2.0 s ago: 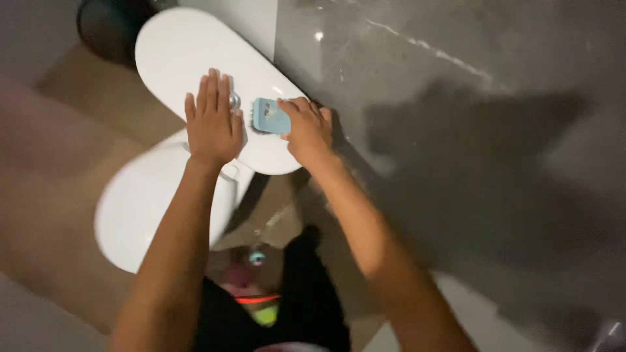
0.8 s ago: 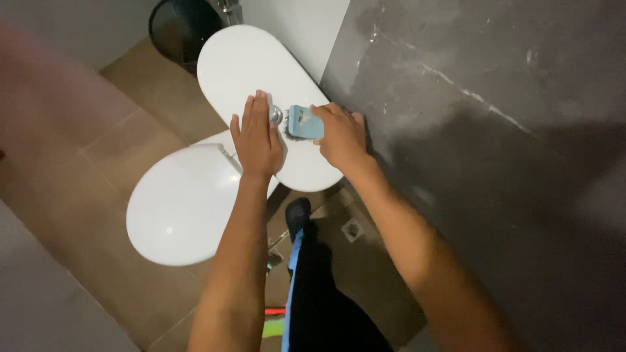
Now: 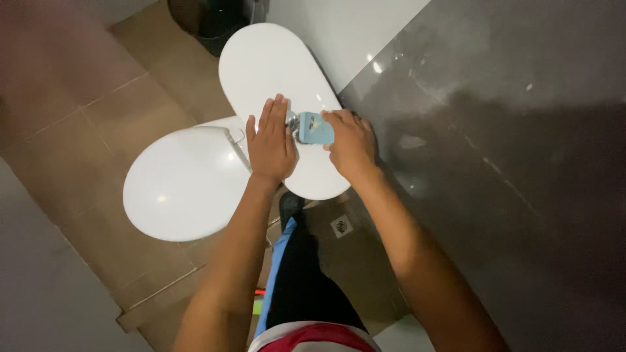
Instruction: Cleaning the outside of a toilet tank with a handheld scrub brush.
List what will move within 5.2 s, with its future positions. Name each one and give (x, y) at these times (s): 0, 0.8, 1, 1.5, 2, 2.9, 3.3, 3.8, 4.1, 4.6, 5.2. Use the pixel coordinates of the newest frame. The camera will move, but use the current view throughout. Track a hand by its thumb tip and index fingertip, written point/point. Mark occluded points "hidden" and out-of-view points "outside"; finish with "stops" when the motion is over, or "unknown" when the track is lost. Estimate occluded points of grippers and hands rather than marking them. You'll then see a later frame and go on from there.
light blue scrub brush: (318, 129) (326, 141) (326, 150) (335, 163) (329, 157) (317, 154) (321, 153) (316, 141) (316, 154) (316, 163) (327, 174)
left hand: (285, 130)/(284, 99) (314, 166)/(310, 125) (324, 171)/(310, 138) (324, 181)/(314, 155) (323, 175)/(308, 147) (313, 171)/(300, 139) (302, 164)/(302, 137) (302, 155)/(300, 126) (312, 175)/(301, 138) (312, 180)/(302, 145) (311, 190)/(312, 157)
right hand: (329, 146)/(324, 111) (338, 157)/(327, 127) (339, 165)/(326, 137) (349, 177)/(331, 152) (339, 173)/(324, 145) (332, 163)/(308, 137) (332, 166)/(313, 137) (328, 156)/(308, 131) (329, 167)/(307, 142) (328, 173)/(308, 149) (334, 189)/(318, 163)

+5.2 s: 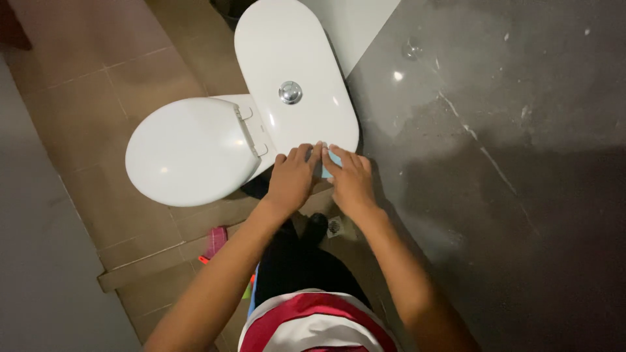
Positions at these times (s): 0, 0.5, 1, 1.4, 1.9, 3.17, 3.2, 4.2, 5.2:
light blue scrub brush: (329, 163) (328, 148) (323, 142) (318, 169) (317, 161) (316, 152) (314, 149) (321, 144) (314, 145)
left hand: (311, 177)/(317, 144) (313, 165)/(319, 128) (315, 155)/(314, 121) (314, 182)/(312, 149) (311, 172)/(306, 140) (310, 165)/(303, 130) (310, 165)/(303, 130) (312, 155)/(308, 120) (307, 159)/(303, 122)
right hand: (333, 180)/(322, 150) (335, 165)/(324, 138) (331, 159)/(320, 128) (327, 182)/(319, 156) (329, 171)/(313, 145) (318, 164)/(308, 137) (317, 164)/(307, 136) (322, 159)/(313, 133) (317, 159)/(308, 132)

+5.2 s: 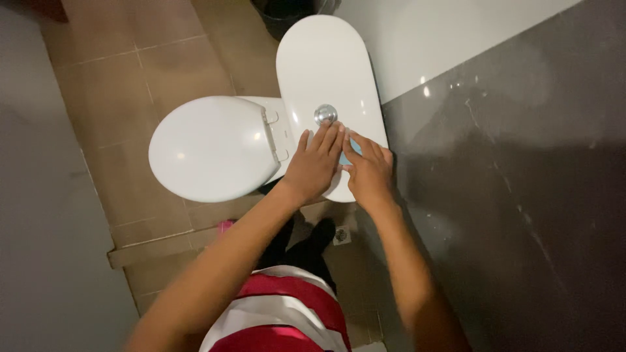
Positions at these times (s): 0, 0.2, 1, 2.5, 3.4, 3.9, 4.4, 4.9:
light blue scrub brush: (347, 152) (338, 133) (330, 129) (337, 114) (338, 126) (336, 133) (338, 126) (335, 157)
left hand: (337, 165)/(340, 127) (327, 144)/(330, 106) (320, 142)/(322, 105) (324, 129)/(326, 90) (322, 134)/(328, 101) (319, 142)/(326, 108) (321, 133)/(329, 99) (320, 161)/(327, 131)
right hand: (348, 167)/(344, 138) (339, 147)/(333, 117) (332, 142)/(323, 111) (337, 133)/(331, 104) (340, 140)/(334, 112) (336, 148)/(330, 120) (339, 142)/(333, 112) (336, 170)/(330, 142)

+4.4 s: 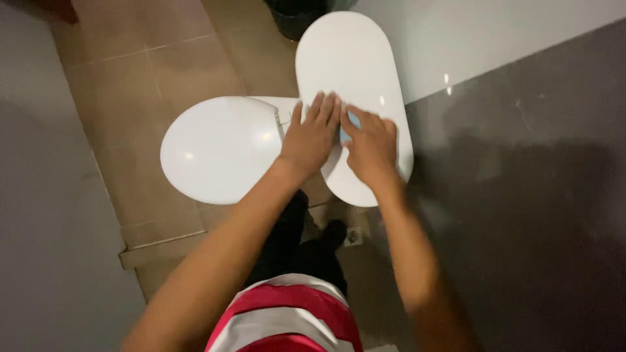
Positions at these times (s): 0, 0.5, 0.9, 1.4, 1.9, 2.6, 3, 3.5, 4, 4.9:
light blue scrub brush: (346, 127) (343, 160) (347, 133) (347, 151) (349, 170) (349, 178) (349, 163) (346, 153) (347, 164) (347, 174)
left hand: (328, 135)/(336, 99) (327, 164)/(335, 133) (331, 138)/(338, 103) (332, 163)/(337, 125) (332, 184)/(339, 147) (335, 191)/(339, 155) (333, 175)/(339, 141) (335, 162)/(340, 126) (340, 177)/(339, 137) (342, 183)/(336, 145)
right hand: (347, 145)/(341, 113) (344, 174)/(338, 144) (348, 148)/(341, 115) (346, 167)/(341, 137) (350, 188)/(345, 155) (358, 193)/(345, 163) (352, 180)/(344, 149) (348, 167)/(344, 138) (349, 179)/(346, 149) (354, 189)/(345, 159)

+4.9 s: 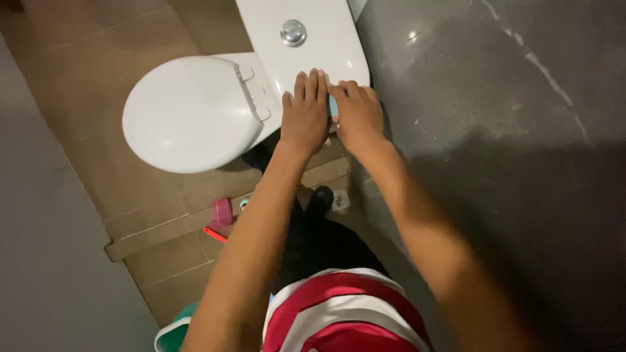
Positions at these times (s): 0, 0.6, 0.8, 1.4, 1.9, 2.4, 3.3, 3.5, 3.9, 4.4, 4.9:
light blue scrub brush: (333, 105) (330, 106) (332, 105) (333, 104) (334, 99) (332, 99) (328, 97) (328, 96) (324, 92) (326, 88) (318, 105)
left hand: (329, 117)/(318, 72) (326, 115)/(315, 72) (326, 113)/(318, 74) (323, 113)/(320, 70) (329, 111)/(319, 67) (325, 109)/(318, 66) (320, 108)/(315, 61) (321, 110)/(317, 62) (316, 102)/(314, 57) (317, 104)/(312, 56) (307, 116)/(303, 75)
right hand: (341, 120)/(329, 86) (337, 120)/(326, 85) (334, 121)/(329, 88) (339, 117)/(331, 84) (339, 116)/(331, 82) (339, 114)/(333, 79) (330, 113)/(325, 78) (330, 113)/(326, 78) (326, 110)/(323, 72) (328, 107)/(323, 68) (322, 119)/(312, 80)

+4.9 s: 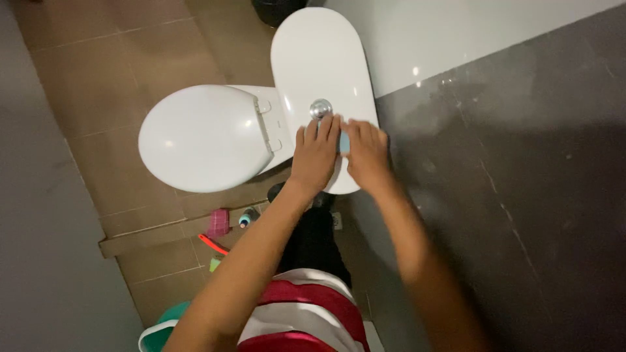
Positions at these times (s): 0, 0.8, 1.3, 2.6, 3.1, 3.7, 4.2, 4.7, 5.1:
light blue scrub brush: (344, 142) (326, 138) (325, 132) (326, 94) (327, 101) (329, 141) (330, 149) (335, 159) (338, 165)
left hand: (333, 151)/(335, 115) (314, 144)/(316, 109) (321, 142)/(315, 101) (318, 108)/(315, 58) (323, 118)/(318, 67) (319, 145)/(331, 104) (320, 153)/(330, 118) (324, 164)/(330, 133) (322, 164)/(332, 134)
right hand: (345, 154)/(342, 121) (330, 151)/(324, 121) (328, 145)/(322, 114) (327, 110)/(323, 75) (324, 120)/(325, 85) (327, 154)/(333, 123) (329, 162)/(337, 131) (337, 173)/(338, 144) (342, 181)/(339, 150)

